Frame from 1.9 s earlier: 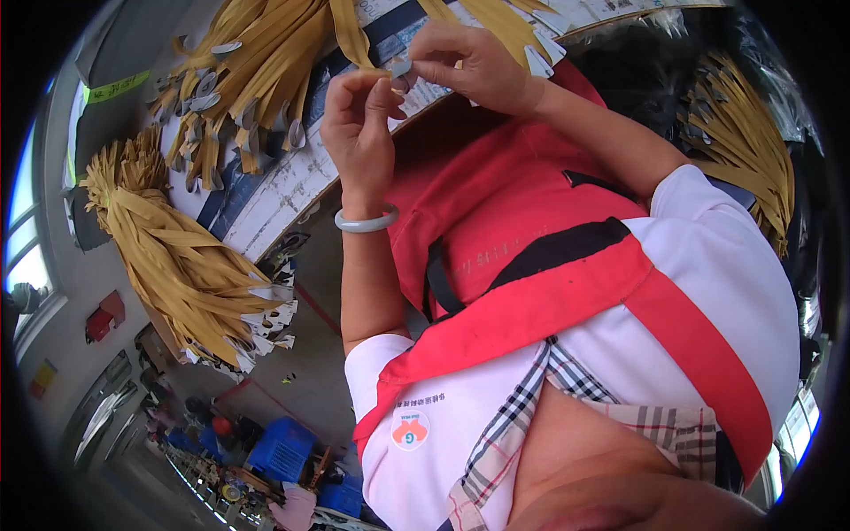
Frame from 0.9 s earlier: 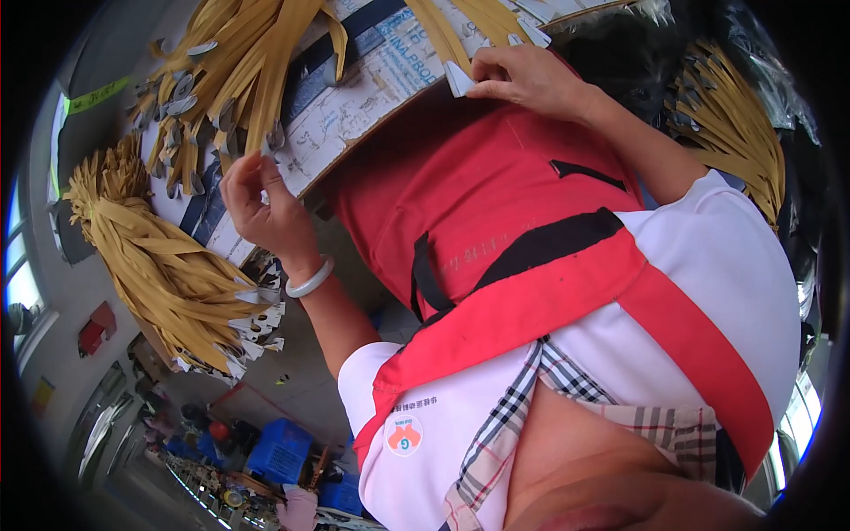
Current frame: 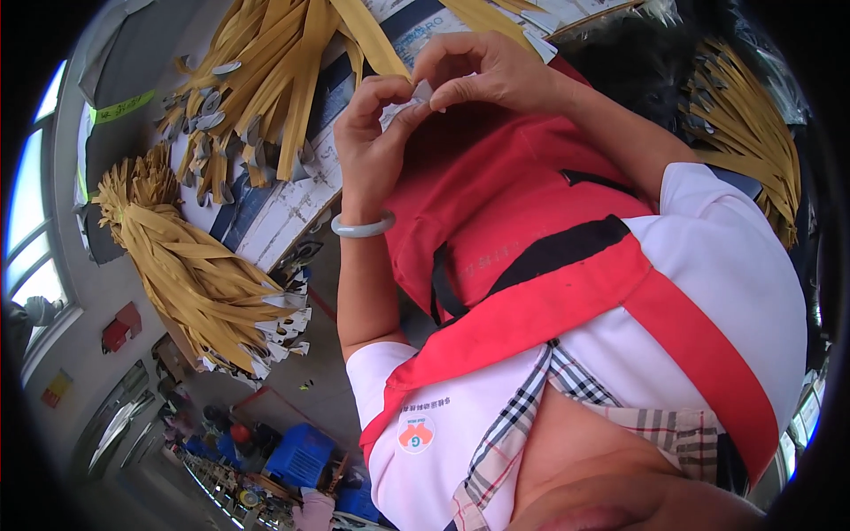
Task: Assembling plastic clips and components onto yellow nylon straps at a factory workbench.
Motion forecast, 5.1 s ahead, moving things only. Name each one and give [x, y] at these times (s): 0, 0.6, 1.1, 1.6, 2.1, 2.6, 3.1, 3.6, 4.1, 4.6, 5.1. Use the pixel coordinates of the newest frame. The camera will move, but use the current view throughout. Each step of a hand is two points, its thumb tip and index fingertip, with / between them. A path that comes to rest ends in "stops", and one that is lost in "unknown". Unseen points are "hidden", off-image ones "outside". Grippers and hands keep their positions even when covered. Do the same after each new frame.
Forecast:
yellow nylon strap: [361, 27] [348, 26] [347, 27] [365, 30] [308, 60] [321, 61] hidden hidden hidden hidden hidden
yellow nylon strap: hidden hidden hidden hidden outside outside [373, 16] [362, 19] [361, 22] [347, 28] [377, 28]
left hand: [426, 105]/[415, 96] [381, 104]/[376, 99] [378, 80]/[374, 83] [402, 108]/[395, 108] [274, 191]/[261, 189] [465, 98]/[465, 78] [455, 98]/[439, 91] [433, 107]/[419, 87] [430, 117]/[421, 101] [411, 93]/[406, 98] [407, 105]/[402, 103]
right hand: [434, 101]/[421, 86] [399, 118]/[400, 107] [388, 81]/[394, 72] [396, 91]/[404, 91] [526, 24]/[527, 16] [514, 47]/[519, 42] [469, 70]/[459, 68] [428, 81]/[427, 78] [429, 102]/[436, 98] [409, 82]/[421, 75] [414, 82]/[425, 89]

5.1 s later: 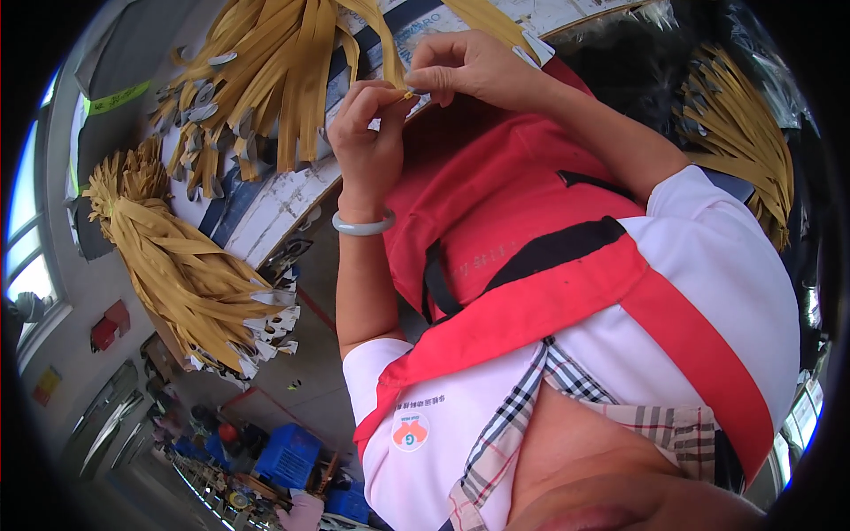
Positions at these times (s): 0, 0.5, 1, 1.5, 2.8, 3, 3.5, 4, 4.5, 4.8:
yellow nylon strap: [376, 23] [275, 78] hidden hidden hidden hidden hidden hidden hidden hidden
yellow nylon strap: hidden [467, 5] outside outside [366, 20] [386, 23] [366, 43] hidden hidden hidden
yellow nylon strap: hidden hidden hidden hidden [465, 15] [465, 15] [465, 15] [465, 15] [394, 42] [384, 43]
left hand: [402, 100]/[398, 97] [277, 178]/[263, 174] [458, 132]/[462, 126] [487, 127]/[490, 120] [400, 82]/[397, 87] [390, 87]/[376, 75] [370, 112]/[364, 113] [423, 130]/[424, 121] [445, 123]/[436, 114] [422, 127]/[416, 114]
right hand: [410, 77]/[420, 84] [542, 53]/[537, 46] [538, 52]/[533, 49] [546, 55]/[541, 49] [402, 74]/[404, 64] [405, 71]/[399, 69] [423, 73]/[433, 75] [520, 72]/[523, 69] [458, 116]/[451, 118] [436, 130]/[428, 117]

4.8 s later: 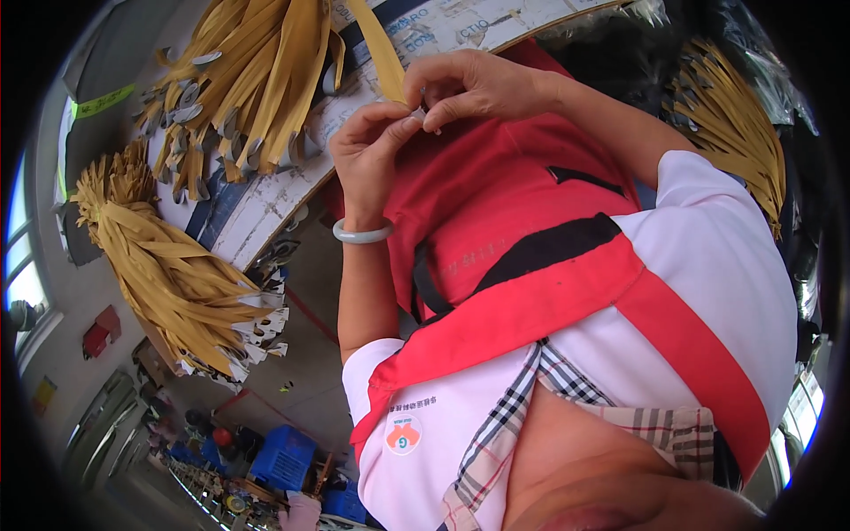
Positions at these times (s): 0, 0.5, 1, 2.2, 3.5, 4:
yellow nylon strap: [373, 36] [370, 31] [373, 22] [356, 20] hidden hidden
left hand: [412, 121]/[405, 108] [411, 120]/[401, 103] [389, 104]/[382, 101] [260, 181]/[262, 180] [231, 175]/[230, 172] [230, 173]/[227, 168]
right hand: [426, 124]/[418, 112] [413, 108]/[420, 109] [390, 80]/[390, 69] outside unknown

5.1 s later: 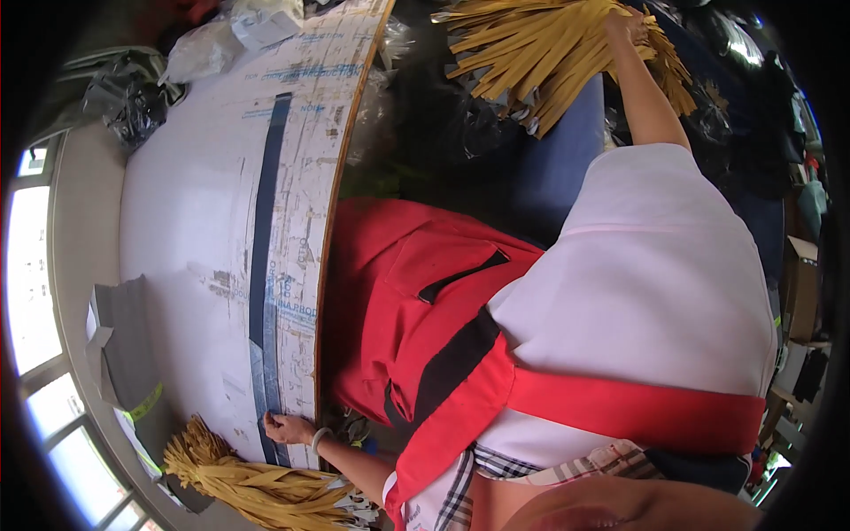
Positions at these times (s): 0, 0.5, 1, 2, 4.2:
bundle of yellow straps with grey tips: [558, 40] [526, 35] [526, 35] [526, 35] hidden
bundle of yellow straps with white tips: [259, 487] [259, 487] [263, 479] [241, 477] [266, 318]
left hand: [273, 417]/[266, 413] [271, 415]/[263, 413] [199, 471]/[189, 482] [232, 471]/[220, 469] [337, 322]/[317, 302]
right hand: [614, 7]/[634, 10] [308, 208]/[299, 210] [275, 285]/[271, 289] [223, 463]/[217, 446] [80, 249]/[84, 261]

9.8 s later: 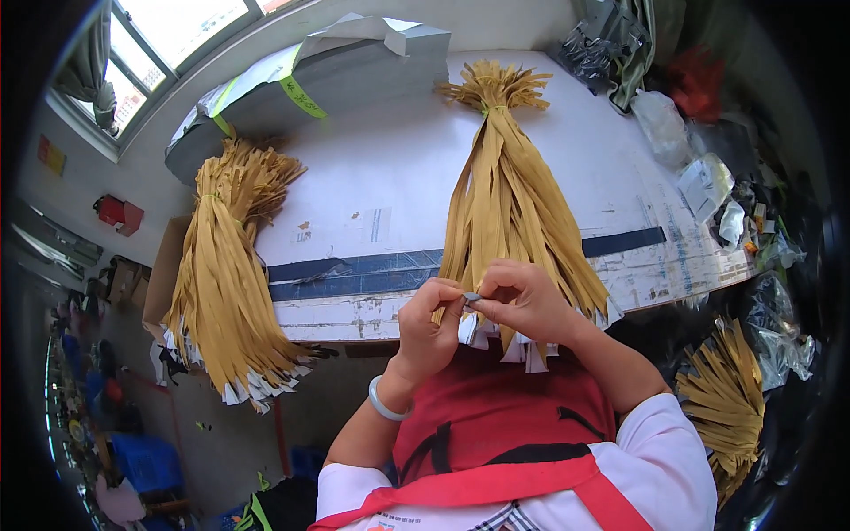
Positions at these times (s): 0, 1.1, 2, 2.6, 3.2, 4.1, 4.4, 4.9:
yellow nylon strap: [456, 212] [415, 175] stops
yellow nylon strap: hidden [452, 245] [466, 236] [466, 228] [458, 244] [389, 181] stops
left hand: [468, 301]/[464, 300] [404, 330]/[405, 306] [453, 336]/[452, 326] [455, 310]/[454, 290] [440, 332]/[431, 333] [430, 348]/[430, 341] [439, 336]/[436, 334] [448, 331]/[444, 324]
right hand: [476, 313]/[485, 307] [489, 317]/[496, 315] [467, 334]/[469, 326] [466, 307]/[467, 300] [453, 323]/[462, 331] [458, 339]/[459, 328] [449, 344]/[454, 333] [456, 326]/[458, 320]

